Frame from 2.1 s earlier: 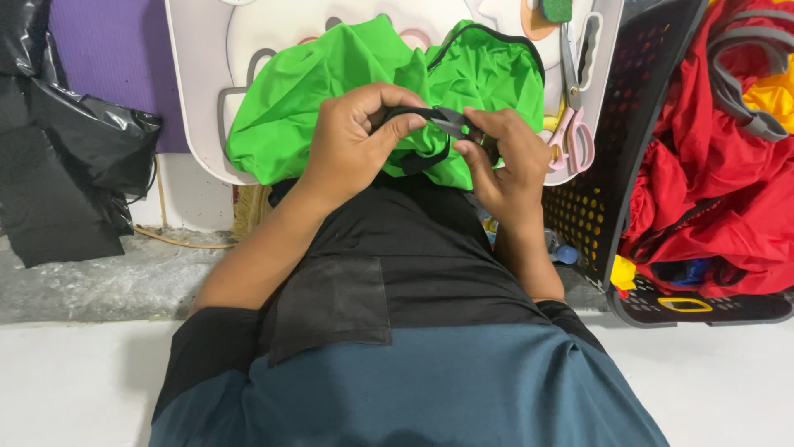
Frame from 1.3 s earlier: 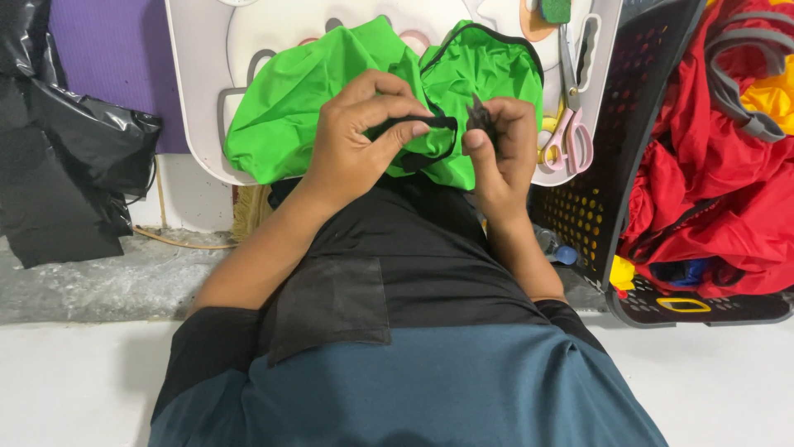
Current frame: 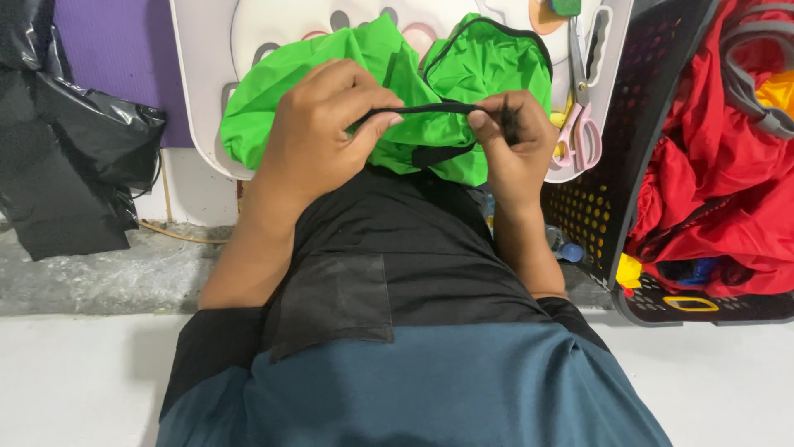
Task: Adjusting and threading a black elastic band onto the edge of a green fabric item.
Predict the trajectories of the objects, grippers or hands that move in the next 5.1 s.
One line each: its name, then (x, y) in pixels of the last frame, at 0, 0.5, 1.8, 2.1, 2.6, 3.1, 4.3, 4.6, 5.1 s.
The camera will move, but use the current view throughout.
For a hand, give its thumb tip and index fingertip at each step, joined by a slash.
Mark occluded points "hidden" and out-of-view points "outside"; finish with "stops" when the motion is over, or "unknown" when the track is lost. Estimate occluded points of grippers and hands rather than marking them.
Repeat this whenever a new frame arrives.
green fabric cover with black elastic edge: (403, 84) (393, 79) (388, 87) (373, 62) (407, 49) (383, 61) (399, 98) (405, 97) (411, 106)
black thread snips: (509, 123) (456, 156) (500, 85) (491, 53) outside (532, 37) (517, 86) (539, 74) (492, 94)
left hand: (394, 115)/(396, 107) (359, 83)/(361, 99) (319, 51)/(322, 36) outside outside (310, 2)/outside (355, 44)/(340, 32) (337, 57)/(335, 49) (361, 63)/(390, 45)
right hand: (477, 118)/(484, 113) (468, 111)/(475, 127) (494, 59)/(501, 35) (488, 54)/(489, 4) outside (490, 20)/outside (474, 63)/(477, 68) (496, 53)/(495, 61) (437, 75)/(461, 34)

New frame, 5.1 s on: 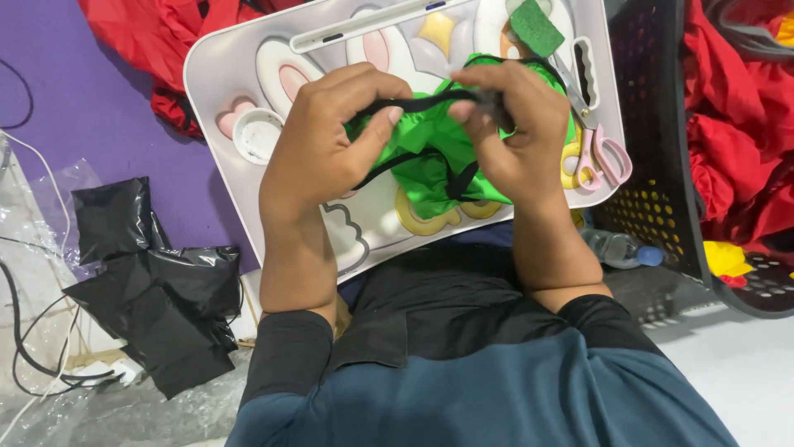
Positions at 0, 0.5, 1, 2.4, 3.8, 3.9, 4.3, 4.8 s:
green fabric cover with black elastic edge: (437, 139) (418, 141) (439, 142) (446, 136) (438, 145) (439, 139) (437, 145) (436, 150)
black thread snips: (496, 108) (519, 90) (489, 98) (501, 180) (574, 63) (580, 50) (530, 95) (502, 115)
left hand: (392, 123)/(407, 105) (363, 112)/(359, 115) (399, 106)/(399, 99) (396, 89)/(386, 95) (361, 108)/(369, 115) (352, 104)/(356, 116) (387, 113)/(389, 101) (398, 115)/(395, 97)
right hand: (450, 112)/(456, 79) (475, 96)/(484, 101) (458, 114)/(458, 78) (496, 102)/(508, 121) (528, 65)/(531, 74) (533, 56)/(538, 65) (501, 66)/(495, 55) (458, 118)/(464, 107)

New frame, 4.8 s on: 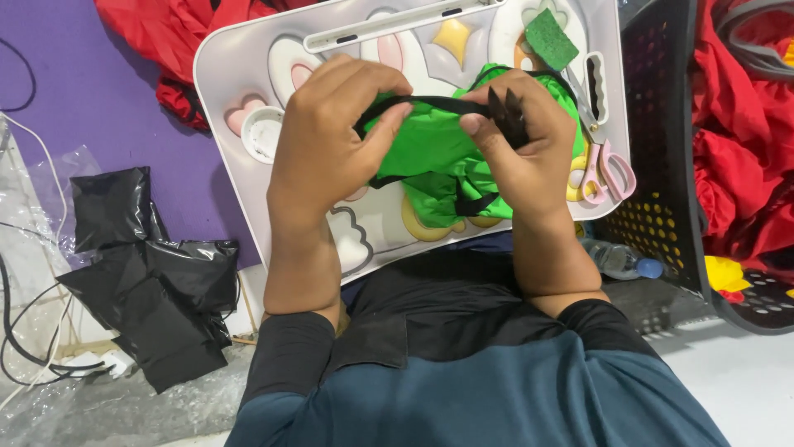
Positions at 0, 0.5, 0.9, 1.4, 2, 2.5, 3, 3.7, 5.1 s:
green fabric cover with black elastic edge: (440, 149) (431, 147) (425, 148) (431, 145) (418, 139) (427, 145) (436, 139) (438, 136) (453, 142)
black thread snips: (507, 117) (514, 89) (508, 82) (524, 128) (511, 125) (498, 121) (539, 77) (521, 91) (526, 99)
left hand: (404, 113)/(401, 95) (370, 89)/(372, 111) (350, 90)/(346, 110) (332, 63)/(333, 82) (372, 113)/(374, 91) (399, 113)/(396, 98) (387, 84)/(388, 103) (413, 109)/(396, 75) (424, 113)/(431, 92)
right hand: (464, 119)/(470, 107) (483, 98)/(484, 89) (478, 85)/(478, 80) (513, 132)/(514, 125) (464, 96)/(450, 77) (455, 129)/(456, 113) (506, 83)/(503, 81) (483, 100)/(491, 61) (517, 117)/(516, 73)

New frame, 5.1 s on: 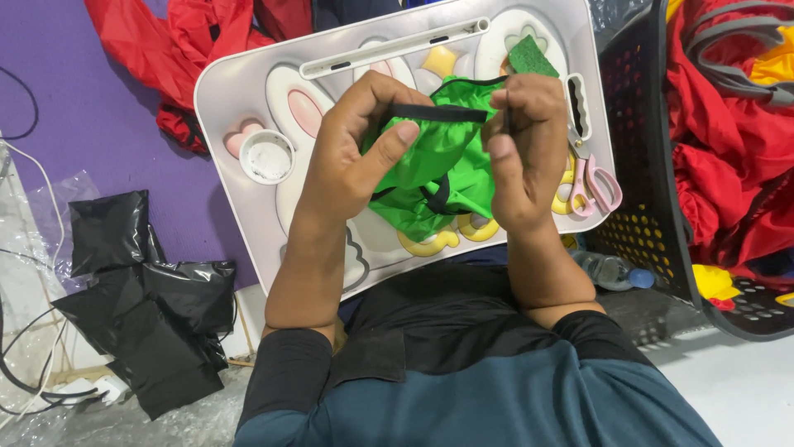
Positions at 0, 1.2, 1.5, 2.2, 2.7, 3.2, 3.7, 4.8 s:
green fabric cover with black elastic edge: (440, 159) (426, 146) (431, 154) (429, 157) (412, 162) (429, 158) (422, 144) (422, 143)
black thread snips: (507, 118) (526, 167) (511, 173) (496, 112) (440, 122) (500, 132) (502, 132) (528, 133)
left hand: (412, 133)/(419, 114) (334, 119)/(321, 124) (368, 140)/(380, 113) (379, 127)/(409, 114) (381, 129)/(410, 113) (410, 148)/(423, 129) (364, 107)/(363, 105) (405, 132)/(399, 98)
right hand: (500, 135)/(497, 95) (534, 101)/(534, 129) (494, 120)/(499, 119) (467, 126)/(482, 72) (446, 133)/(444, 103) (454, 153)/(490, 94) (488, 98)/(499, 111) (477, 116)/(486, 101)

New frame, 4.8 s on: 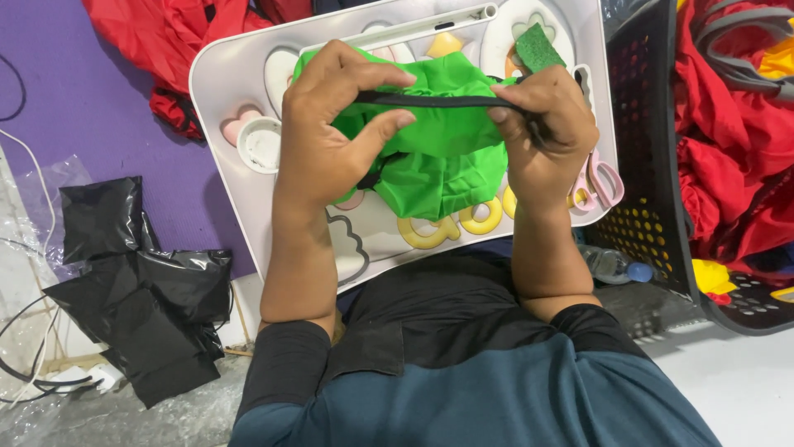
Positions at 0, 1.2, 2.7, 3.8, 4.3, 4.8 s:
green fabric cover with black elastic edge: (428, 134) (408, 144) stops
black thread snips: (536, 127) (460, 133) (461, 134) (456, 140) stops
left hand: (411, 122)/(407, 87) (411, 129)/(411, 112) (418, 133)/(412, 114) (410, 112)/(406, 125) (406, 115)/(405, 122) (406, 110)/(396, 125)
right hand: (484, 108)/(494, 92) (451, 152)/(463, 122) (456, 148)/(467, 126) (448, 155)/(459, 126) (447, 152)/(460, 125) (447, 145)/(458, 124)

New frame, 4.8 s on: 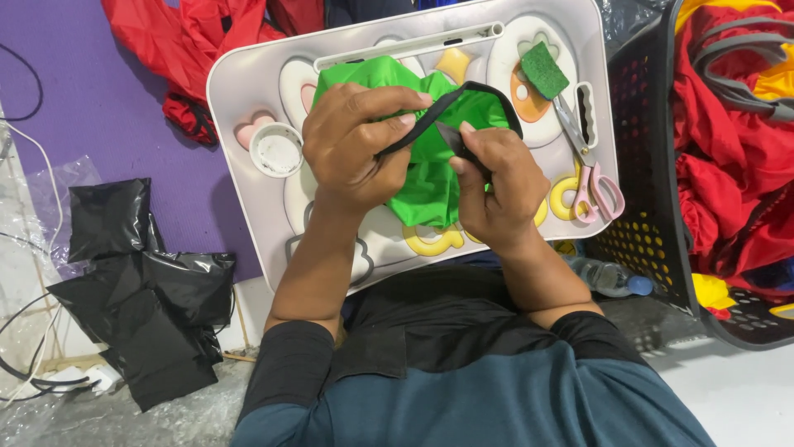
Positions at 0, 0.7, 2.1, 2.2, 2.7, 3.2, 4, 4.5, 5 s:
green fabric cover with black elastic edge: (419, 149) (437, 150) (445, 146) (443, 146) (446, 146) (451, 145) (427, 167) (427, 168) (430, 131)
black thread snips: (459, 145) (481, 125) hidden hidden hidden hidden hidden (489, 133) (559, 140)
left hand: (416, 119)/(407, 132) (453, 102)/(471, 96) (456, 89)/(465, 70) (456, 88)/(465, 70) (461, 81)/(468, 62) (465, 74)/(471, 56) (439, 89)/(440, 79) (439, 107)/(427, 94) (350, 94)/(346, 104)
right hand: (455, 153)/(466, 133) (456, 130)/(488, 98) (255, 358)/(277, 345) (256, 360)/(281, 358) (251, 366)/(265, 363) (254, 367)/(282, 351) (438, 102)/(443, 75) (440, 124)/(464, 101) (537, 94)/(543, 84)

